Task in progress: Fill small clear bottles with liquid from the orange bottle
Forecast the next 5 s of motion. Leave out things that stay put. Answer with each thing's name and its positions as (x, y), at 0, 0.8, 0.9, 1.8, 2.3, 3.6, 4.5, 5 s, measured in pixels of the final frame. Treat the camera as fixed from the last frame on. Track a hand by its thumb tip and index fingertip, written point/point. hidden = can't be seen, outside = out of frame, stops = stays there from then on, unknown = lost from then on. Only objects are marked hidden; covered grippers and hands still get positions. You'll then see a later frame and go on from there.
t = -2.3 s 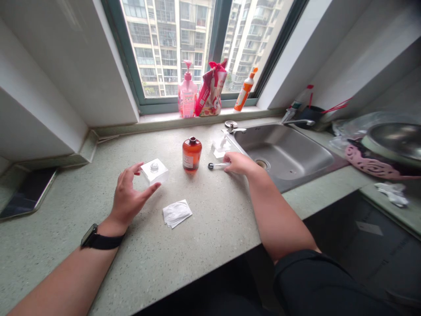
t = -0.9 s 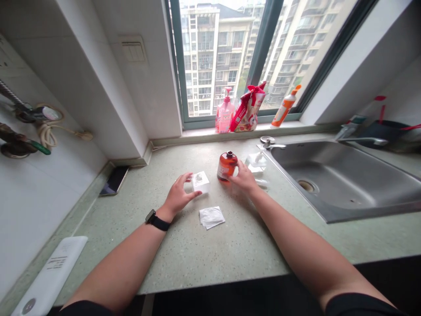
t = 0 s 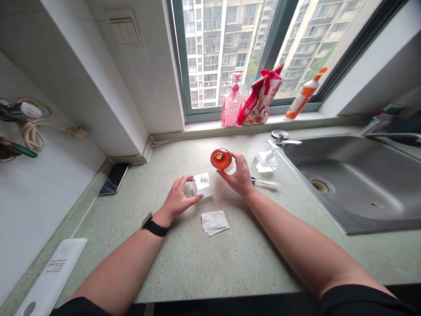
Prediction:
right hand: (218, 169)/(226, 153) (223, 170)/(221, 154) (224, 170)/(220, 154) (227, 169)/(220, 155) stops

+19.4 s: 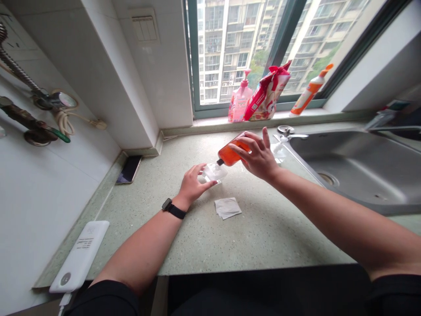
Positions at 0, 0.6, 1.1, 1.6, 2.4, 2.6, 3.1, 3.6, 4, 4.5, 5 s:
orange bottle: (234, 150) (234, 150) (234, 150) (233, 150) (233, 149) (232, 149) (232, 149) (229, 149) (228, 150) (226, 150) (224, 152)
right hand: (242, 154)/(227, 146) (242, 154)/(227, 148) (242, 153)/(226, 146) (242, 152)/(224, 146) (243, 151)/(224, 148) (243, 151)/(224, 148) (242, 151)/(222, 148) (240, 152)/(219, 150) (237, 152)/(217, 151) (233, 151)/(217, 151) (232, 152)/(213, 153)

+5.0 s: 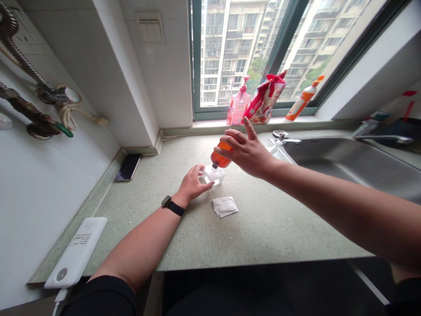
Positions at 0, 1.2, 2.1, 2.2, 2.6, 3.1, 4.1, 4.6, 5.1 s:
orange bottle: (224, 152) (234, 159) (236, 157) (235, 158) (241, 155) stops
small clear square bottle: (212, 176) (212, 173) (214, 173) (213, 173) (213, 174) (214, 174) (218, 180) stops
folded white tissue: (225, 206) (225, 206) (225, 206) (225, 206) (225, 206) (225, 207) (228, 172) stops
left hand: (214, 184)/(206, 170) (213, 182)/(206, 166) (211, 182)/(206, 168) (212, 182)/(206, 168) (213, 182)/(206, 166) (213, 183)/(207, 166) (219, 189)/(216, 172) (218, 189)/(219, 173) (217, 189)/(221, 172)
right hand: (231, 152)/(213, 153) (241, 164)/(229, 151) (231, 165)/(239, 154) (230, 165)/(237, 155) (257, 156)/(258, 147) (225, 201)/(224, 202) (232, 179)/(224, 173) (231, 179)/(223, 176) (229, 179)/(220, 178)

